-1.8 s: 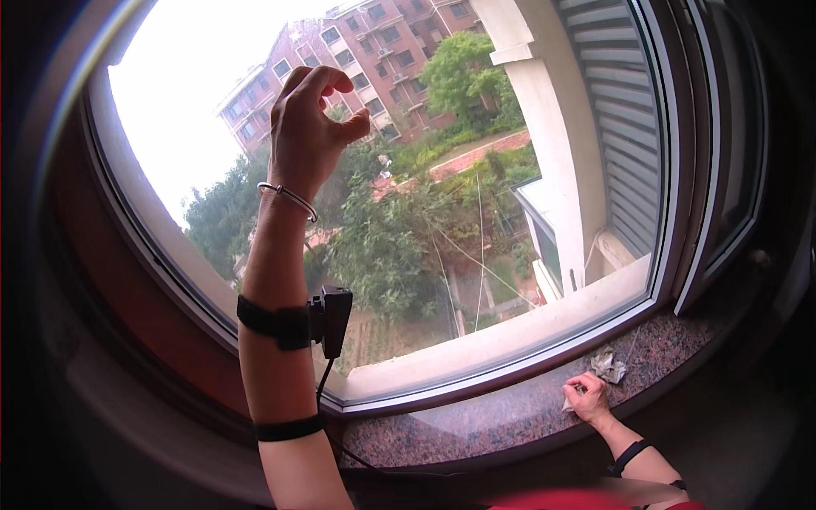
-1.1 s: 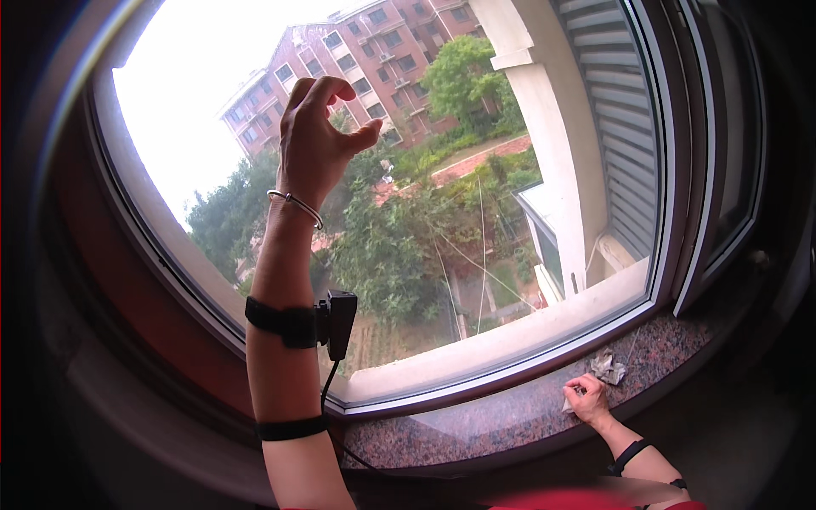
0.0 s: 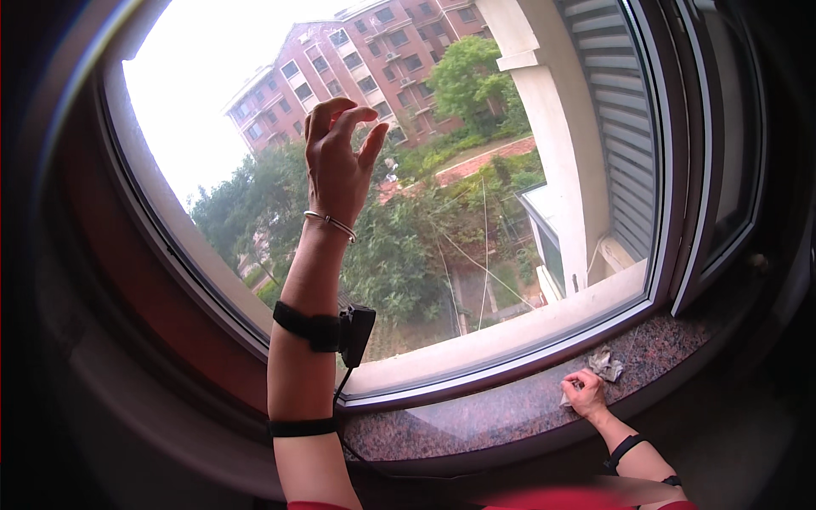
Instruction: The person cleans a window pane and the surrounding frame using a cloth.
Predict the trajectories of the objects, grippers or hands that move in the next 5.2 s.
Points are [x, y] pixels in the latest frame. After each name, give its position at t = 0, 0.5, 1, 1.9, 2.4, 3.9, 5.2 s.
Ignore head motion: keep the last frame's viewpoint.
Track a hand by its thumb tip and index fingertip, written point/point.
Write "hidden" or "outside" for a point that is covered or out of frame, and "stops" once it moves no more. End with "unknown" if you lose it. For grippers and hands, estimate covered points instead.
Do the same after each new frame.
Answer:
piece of clear tape: hidden hidden hidden [322, 115] [312, 87] [375, 101] [341, 84]
left hand: [379, 126]/[371, 113] [372, 115]/[366, 110] [377, 119]/[362, 107] [333, 100]/[324, 102] [290, 99]/[283, 101] [370, 105]/[366, 95] [339, 81]/[334, 80]

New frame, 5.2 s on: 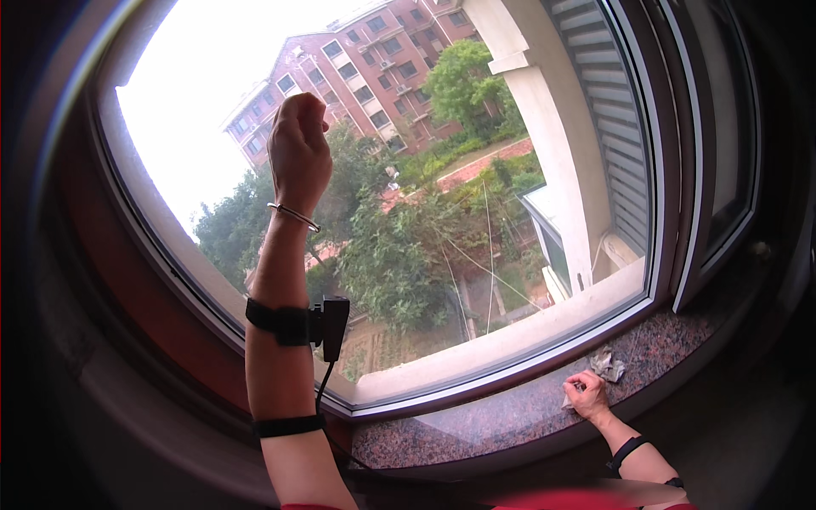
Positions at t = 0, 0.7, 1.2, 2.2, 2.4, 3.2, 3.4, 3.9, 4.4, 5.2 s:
piece of clear tape: [319, 106] [230, 88] [544, 340] [571, 366] [571, 374] [582, 373] stops
left hand: [318, 102]/[315, 101] [224, 81]/[233, 79] [524, 336]/[525, 331] [559, 363]/[565, 357] [557, 369]/[564, 359] [558, 368]/[562, 363] [556, 367]/[562, 362] [555, 355]/[571, 352] [378, 161]/[382, 149] [349, 99]/[330, 84]

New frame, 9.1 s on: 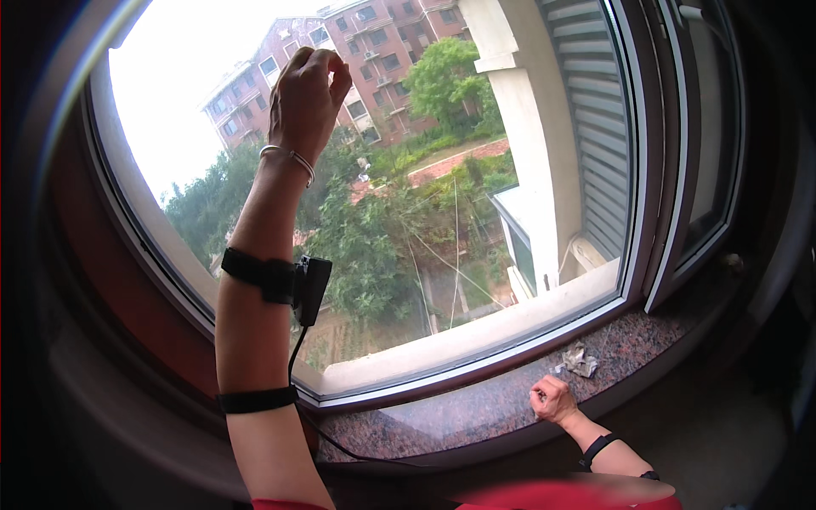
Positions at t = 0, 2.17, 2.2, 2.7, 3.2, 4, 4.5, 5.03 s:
piece of clear tape: [343, 64] [234, 76] [228, 80] [490, 275] [547, 366] stops
left hand: [346, 65]/[335, 63] [235, 67]/[237, 64] [228, 73]/[231, 69] [488, 273]/[488, 269] [543, 360]/[539, 357] [536, 271]/[535, 266] [362, 74]/[346, 53] [361, 71]/[347, 56]

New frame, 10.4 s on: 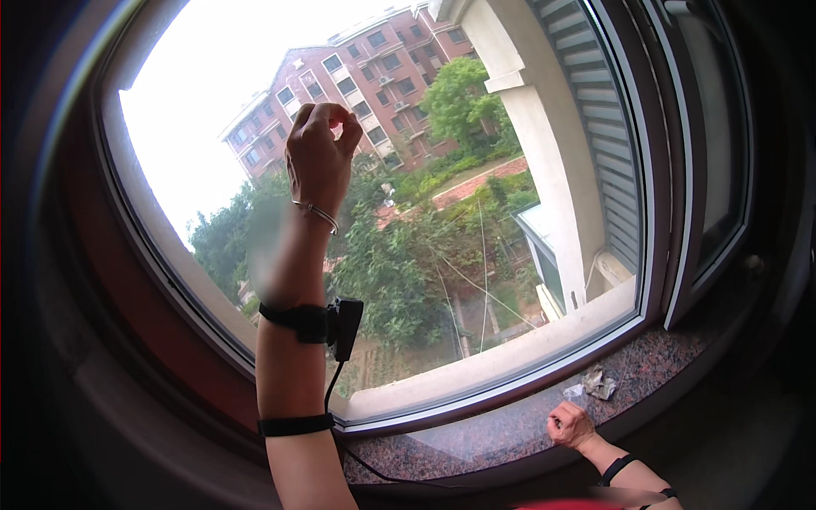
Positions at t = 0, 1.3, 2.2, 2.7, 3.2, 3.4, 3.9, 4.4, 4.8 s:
piece of clear tape: [348, 116] [334, 122] [534, 326] [563, 388] [572, 385] hidden hidden hidden hidden
left hand: [352, 116]/[344, 114] [344, 118]/[331, 117] [529, 326]/[531, 324] [560, 380]/[560, 379] [557, 374]/[559, 374] [552, 370]/[554, 365] [373, 194]/[374, 181] [323, 134]/[310, 117] [314, 127]/[305, 118]

